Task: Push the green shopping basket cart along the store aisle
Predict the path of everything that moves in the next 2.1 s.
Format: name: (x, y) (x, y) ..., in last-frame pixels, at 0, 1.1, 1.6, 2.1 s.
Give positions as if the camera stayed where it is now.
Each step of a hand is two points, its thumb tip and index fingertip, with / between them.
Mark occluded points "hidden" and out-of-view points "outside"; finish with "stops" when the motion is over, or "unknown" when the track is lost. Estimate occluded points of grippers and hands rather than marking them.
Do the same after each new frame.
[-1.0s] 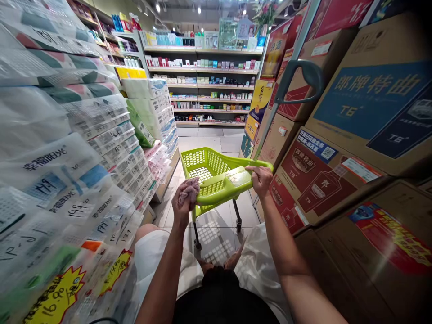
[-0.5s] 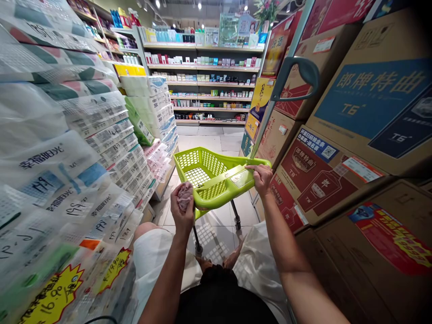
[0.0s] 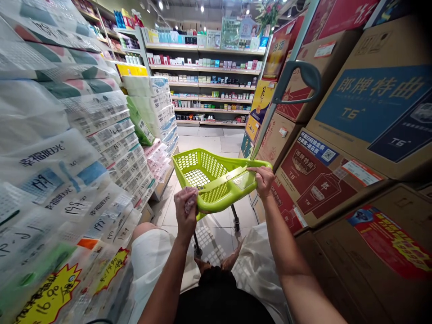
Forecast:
right hand: (257, 175)/(247, 172) (260, 174)/(249, 172) (235, 191)/(225, 187) (229, 193)/(224, 198)

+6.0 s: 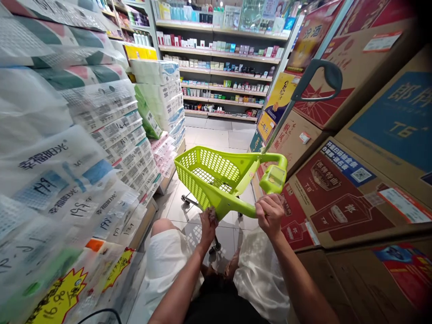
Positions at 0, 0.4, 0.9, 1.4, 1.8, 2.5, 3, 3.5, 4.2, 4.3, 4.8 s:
green shopping cart: (219, 182) (212, 170) (205, 176) (210, 184) (214, 184) (216, 184) (215, 183) (216, 183) (218, 185) stops
small grayish-purple cloth: (213, 212) (212, 203) (207, 198) (207, 201) (205, 199) (213, 194) (209, 190) (218, 186) (212, 185) (206, 184) (211, 189)
right hand: (258, 204)/(258, 214) (255, 193)/(253, 201) (250, 189)/(251, 199) (255, 190)/(260, 201) (260, 189)/(264, 200) (262, 190)/(267, 200) (263, 189)/(268, 200) (265, 190)/(269, 201) (251, 192)/(251, 197) (253, 193)/(253, 197) (268, 192)/(269, 197)

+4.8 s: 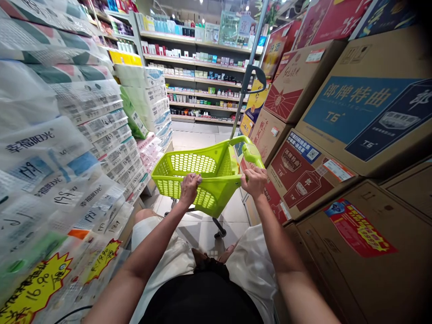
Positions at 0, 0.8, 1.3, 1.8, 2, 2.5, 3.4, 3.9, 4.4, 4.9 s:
small grayish-purple cloth: (195, 179) (177, 181) (167, 181) (164, 185) (163, 186) (166, 186) (202, 188) (218, 191) (217, 192) (215, 191)
left hand: (194, 183)/(198, 175) (175, 188)/(180, 177) (167, 188)/(168, 177) (166, 188)/(163, 181) (164, 189)/(161, 181) (169, 188)/(166, 182) (199, 190)/(199, 181) (220, 192)/(221, 186) (218, 195)/(219, 193) (217, 196)/(212, 191)
right hand: (242, 175)/(244, 179) (244, 176)/(246, 180) (246, 177)/(247, 181) (245, 178)/(246, 182) (244, 179)/(246, 182) (246, 180)/(248, 183) (241, 180)/(243, 182) (242, 182)/(240, 183) (237, 183)/(236, 184) (234, 183)/(234, 184)

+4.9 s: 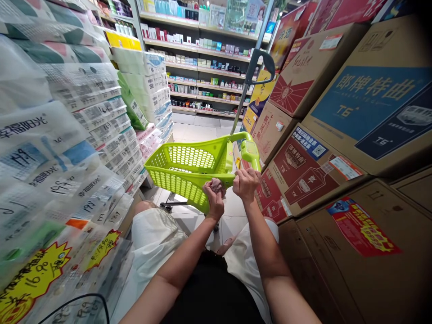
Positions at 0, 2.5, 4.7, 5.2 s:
small grayish-purple cloth: (215, 186) (181, 182) hidden hidden
left hand: (218, 191)/(212, 186) (180, 181)/(177, 184) unknown
right hand: (236, 178)/(236, 180) (241, 180)/(239, 180) (249, 184)/(246, 183) (249, 184)/(246, 183)

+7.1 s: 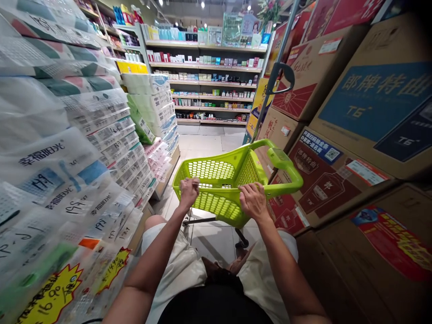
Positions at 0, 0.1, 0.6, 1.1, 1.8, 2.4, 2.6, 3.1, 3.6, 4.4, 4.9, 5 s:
green shopping cart: (223, 184) (224, 184) (223, 184) (227, 185) (227, 185) (225, 182) (226, 183) (223, 182) (225, 186) (227, 184) (232, 182) (230, 182)
small grayish-purple cloth: (193, 188) (196, 188) (220, 188) (244, 185) (256, 197) (256, 200) (256, 202) (233, 201) (210, 204) (199, 200) (199, 211) (196, 208)
right hand: (242, 194)/(238, 189) (244, 194)/(240, 187) (259, 190)/(255, 183) (278, 191)/(276, 176) (303, 195)/(297, 178) (296, 197)/(291, 181) (296, 197)/(292, 181) (291, 198)/(286, 184) (244, 195)/(240, 185) (254, 188)/(250, 188) (232, 188)/(228, 191) (228, 191)/(224, 192)

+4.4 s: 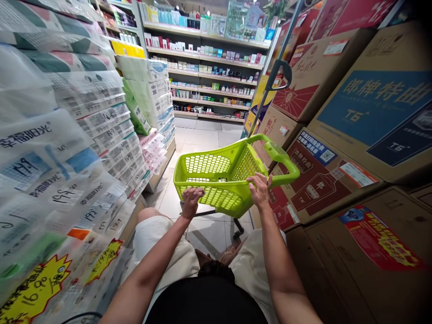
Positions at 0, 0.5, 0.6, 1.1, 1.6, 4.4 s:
small grayish-purple cloth: (194, 193) (194, 203) (192, 201) (197, 186) (199, 189) (181, 193)
left hand: (197, 197)/(204, 194) (195, 206)/(203, 201) (192, 203)/(198, 198) (197, 194)/(203, 185) (199, 191)/(202, 186) (186, 198)/(184, 195)
right hand: (251, 183)/(247, 183) (228, 182)/(225, 184) (225, 184)/(220, 186) (228, 185)/(221, 187) (230, 186)/(224, 188) (223, 188)/(222, 194)

